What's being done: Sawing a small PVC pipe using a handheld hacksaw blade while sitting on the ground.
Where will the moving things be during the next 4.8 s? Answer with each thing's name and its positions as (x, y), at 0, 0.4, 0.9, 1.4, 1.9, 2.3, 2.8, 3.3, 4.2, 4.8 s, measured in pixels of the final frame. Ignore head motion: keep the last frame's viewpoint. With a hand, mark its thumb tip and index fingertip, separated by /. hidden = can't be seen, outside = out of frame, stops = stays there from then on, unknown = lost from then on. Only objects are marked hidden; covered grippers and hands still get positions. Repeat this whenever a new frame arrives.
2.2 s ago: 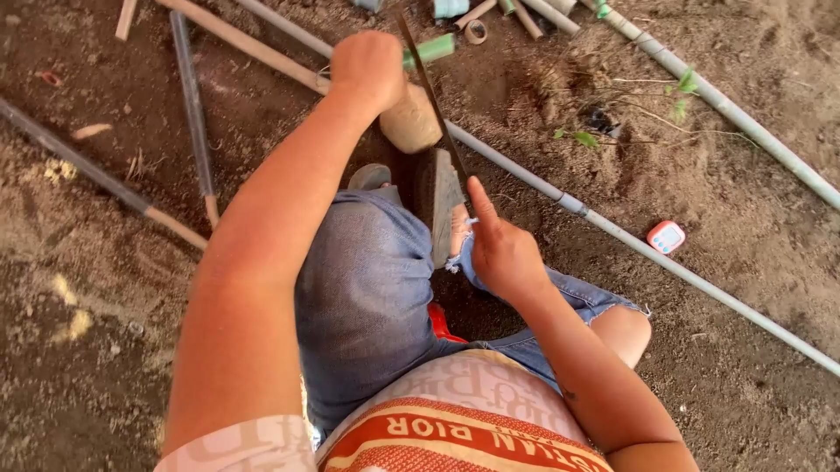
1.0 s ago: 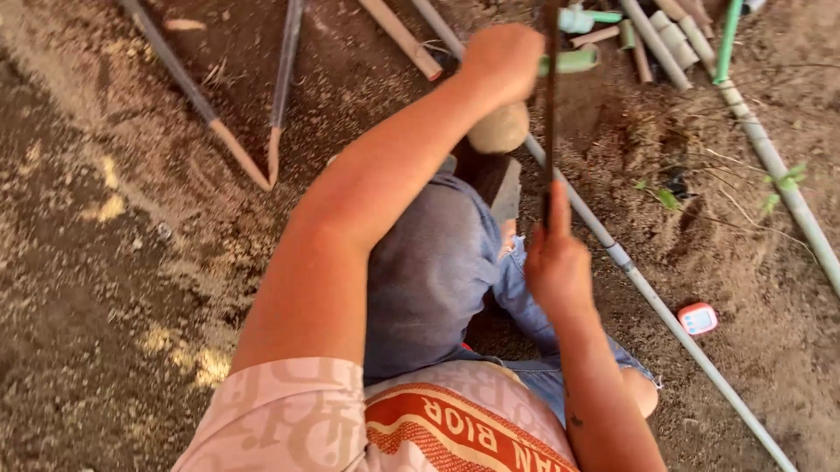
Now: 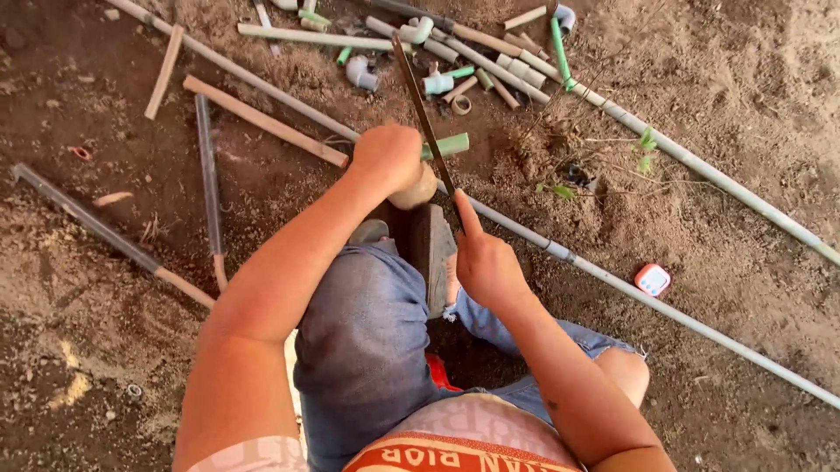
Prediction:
short green PVC pipe: (441, 147) (435, 142) (413, 118) (405, 124) (393, 109) (372, 98) (406, 128) (411, 128) (399, 123) (417, 144)
hacksaw blade with black taped handle: (427, 128) (422, 128) (415, 134) (405, 138) (398, 135) (393, 139) (401, 125) (407, 133) (405, 148) (413, 141)
left hand: (406, 161)/(404, 155) (406, 161)/(402, 155) (393, 142)/(386, 138) (382, 146)/(378, 143) (376, 125)/(363, 127) (356, 117)/(346, 120) (388, 146)/(374, 143) (395, 147)/(379, 145) (375, 142)/(371, 141) (395, 155)/(387, 156)
right hand: (465, 240)/(460, 192) (460, 237)/(458, 190) (451, 247)/(450, 197) (448, 258)/(444, 208) (437, 243)/(441, 202) (435, 238)/(436, 201) (442, 232)/(442, 200) (443, 238)/(447, 218) (442, 248)/(444, 228) (449, 241)/(451, 225)

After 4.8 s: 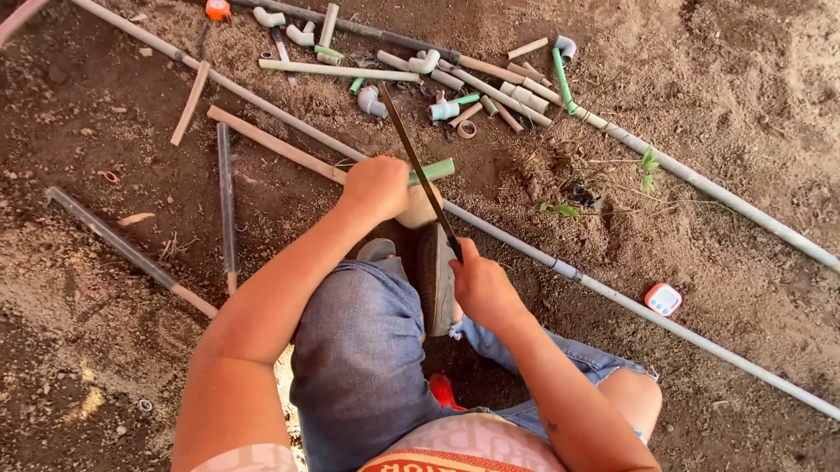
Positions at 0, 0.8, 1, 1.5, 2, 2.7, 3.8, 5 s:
short green PVC pipe: (424, 173) (449, 170) (438, 146) (453, 155) (454, 162) (421, 161) (421, 162) (422, 135)
hacksaw blade with black taped handle: (420, 170) (442, 169) (439, 169) (441, 159) (435, 145) (418, 171) (417, 166) (473, 158)
left hand: (403, 184)/(396, 185) (419, 183)/(412, 177) (419, 166)/(408, 159) (437, 163)/(424, 151) (435, 183)/(421, 179) (400, 180)/(391, 182) (397, 183)/(393, 179) (405, 134)/(412, 164)
right hand: (456, 265)/(458, 250) (471, 256)/(476, 240) (473, 269)/(474, 252) (472, 250)/(470, 235) (467, 243)/(471, 233) (454, 273)/(455, 259) (453, 269)/(450, 253) (473, 269)/(471, 252)

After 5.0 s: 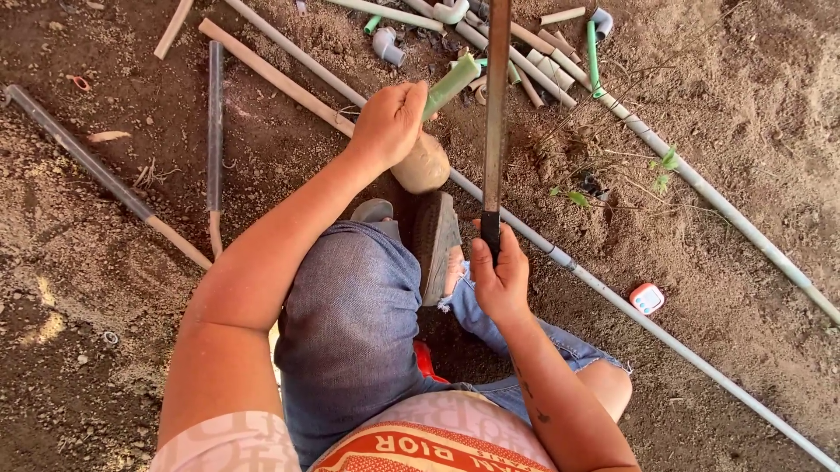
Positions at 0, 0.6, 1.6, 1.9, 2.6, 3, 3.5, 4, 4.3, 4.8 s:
short green PVC pipe: (442, 90) (470, 107) (463, 189) (484, 178) (445, 123) (423, 111) (407, 103) (404, 119) (397, 114) (426, 136)
hacksaw blade with black taped handle: (495, 125) (499, 120) (191, 154) (362, 92) (460, 158) (428, 159) (415, 143) (418, 145) (415, 145) (422, 138)
left hand: (425, 86)/(427, 121) (459, 109)/(438, 123) (451, 177)/(440, 167) (452, 188)/(436, 171) (430, 109)/(432, 148) (393, 101)/(382, 134) (381, 90)/(363, 119) (378, 102)/(366, 117) (385, 135)/(382, 125) (403, 151)/(388, 153)
right hand: (476, 242)/(477, 224) (483, 230)/(483, 215) (245, 223)/(250, 247) (365, 150)/(363, 160) (469, 257)/(461, 234) (460, 274)/(463, 226) (448, 261)/(447, 208) (434, 232)/(441, 178) (443, 254)/(447, 201) (454, 252)/(456, 198)

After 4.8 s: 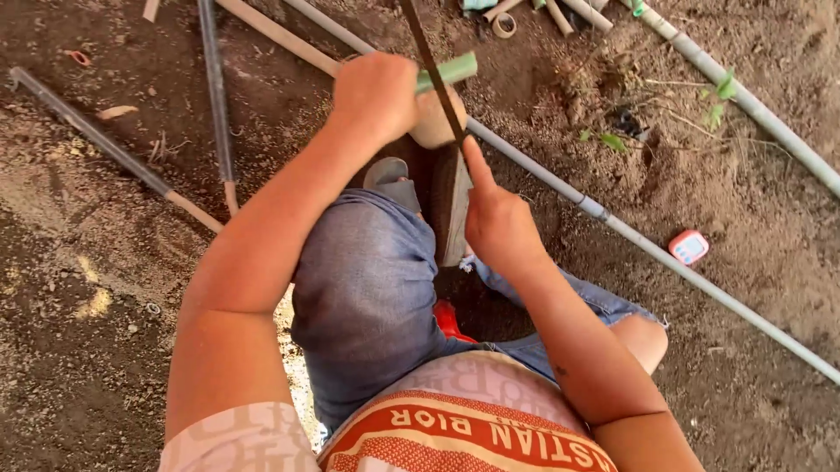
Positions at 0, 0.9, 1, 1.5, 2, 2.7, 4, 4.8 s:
short green PVC pipe: (440, 75) (437, 81) (418, 67) (429, 90) (443, 94) outside (446, 65) (463, 97)
hacksaw blade with black taped handle: (434, 76) (429, 69) (418, 82) (424, 88) (435, 73) (467, 103) (450, 139) (448, 84)
left hand: (414, 95)/(398, 99) (404, 99)/(398, 95) (390, 90)/(383, 90) (398, 108)/(389, 108) (407, 109)/(404, 111) outside (421, 93)/(419, 84) (438, 118)/(420, 112)
right hand: (474, 205)/(474, 144) (466, 198)/(460, 142) (462, 213)/(454, 158) (457, 209)/(456, 154) (462, 196)/(463, 136) (510, 246)/(508, 208) (485, 221)/(464, 227) (495, 206)/(468, 220)

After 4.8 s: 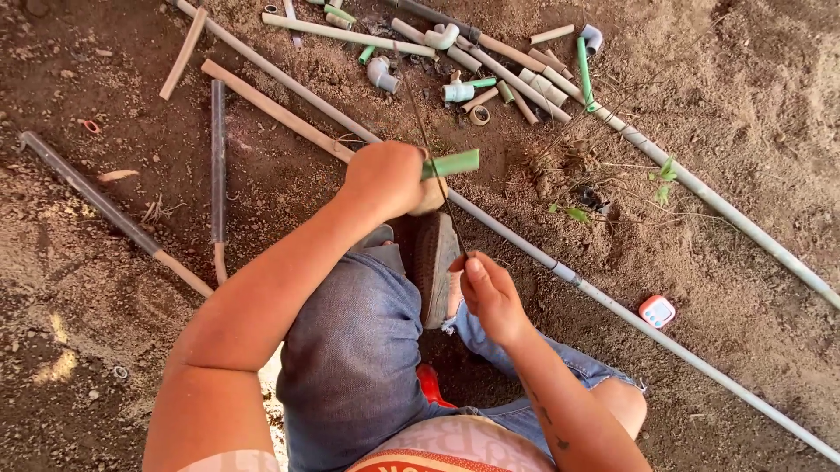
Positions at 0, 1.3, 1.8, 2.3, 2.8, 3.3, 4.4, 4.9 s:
short green PVC pipe: (444, 165) (457, 166) (437, 164) (426, 167) (445, 182) (423, 163) (413, 176) (412, 169)
hacksaw blade with black taped handle: (430, 155) (437, 137) (434, 178) (423, 178) (424, 152) (421, 184) (408, 185) (404, 172)
left hand: (422, 183)/(406, 178) (431, 184)/(425, 176) (415, 179)/(408, 173) (406, 185)/(396, 181) (432, 199)/(416, 193) (416, 186)/(400, 178) (410, 194)/(385, 196) (402, 187)/(379, 190)
right hand: (476, 259)/(451, 272) (484, 231)/(463, 253) (475, 255)/(453, 276) (468, 259)/(448, 280) (473, 240)/(451, 262) (460, 266)/(439, 286) (446, 257)/(427, 278) (450, 253)/(431, 273)

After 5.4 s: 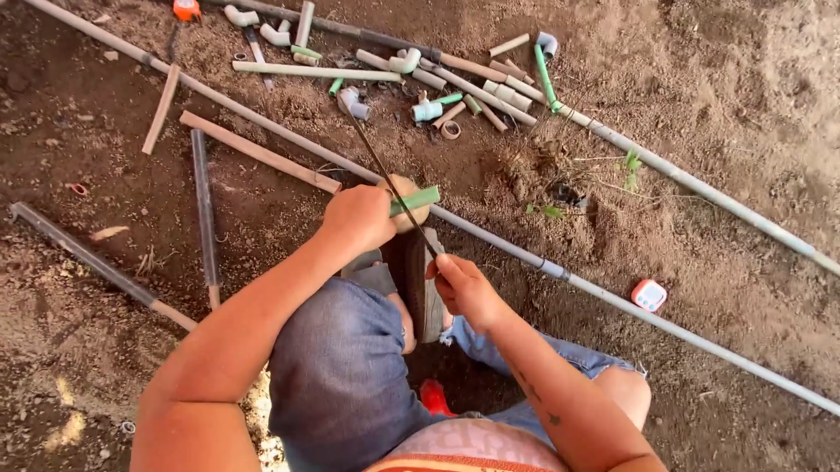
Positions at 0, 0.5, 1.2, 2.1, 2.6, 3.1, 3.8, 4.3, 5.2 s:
short green PVC pipe: (408, 202) (394, 188) (412, 191) (421, 191) (418, 186) (413, 183) (416, 189) (420, 192) (429, 194)
hacksaw blade with black taped handle: (390, 184) (404, 168) (422, 182) (431, 177) (427, 178) (409, 188) (403, 188) (405, 194) (408, 179)
left hand: (392, 214)/(375, 219) (392, 205)/(374, 204) (391, 190)/(414, 191) (412, 203)/(418, 195) (406, 200)/(412, 193) (399, 193)/(397, 183) (401, 202)/(398, 215) (396, 209)/(396, 223) (415, 207)/(408, 212)
right hand: (445, 255)/(428, 276) (458, 259)/(438, 279) (477, 295)/(454, 309) (467, 296)/(461, 296) (471, 293)/(466, 265) (472, 286)/(460, 263) (460, 294)/(450, 260) (471, 286)/(456, 259) (464, 270)/(449, 245)

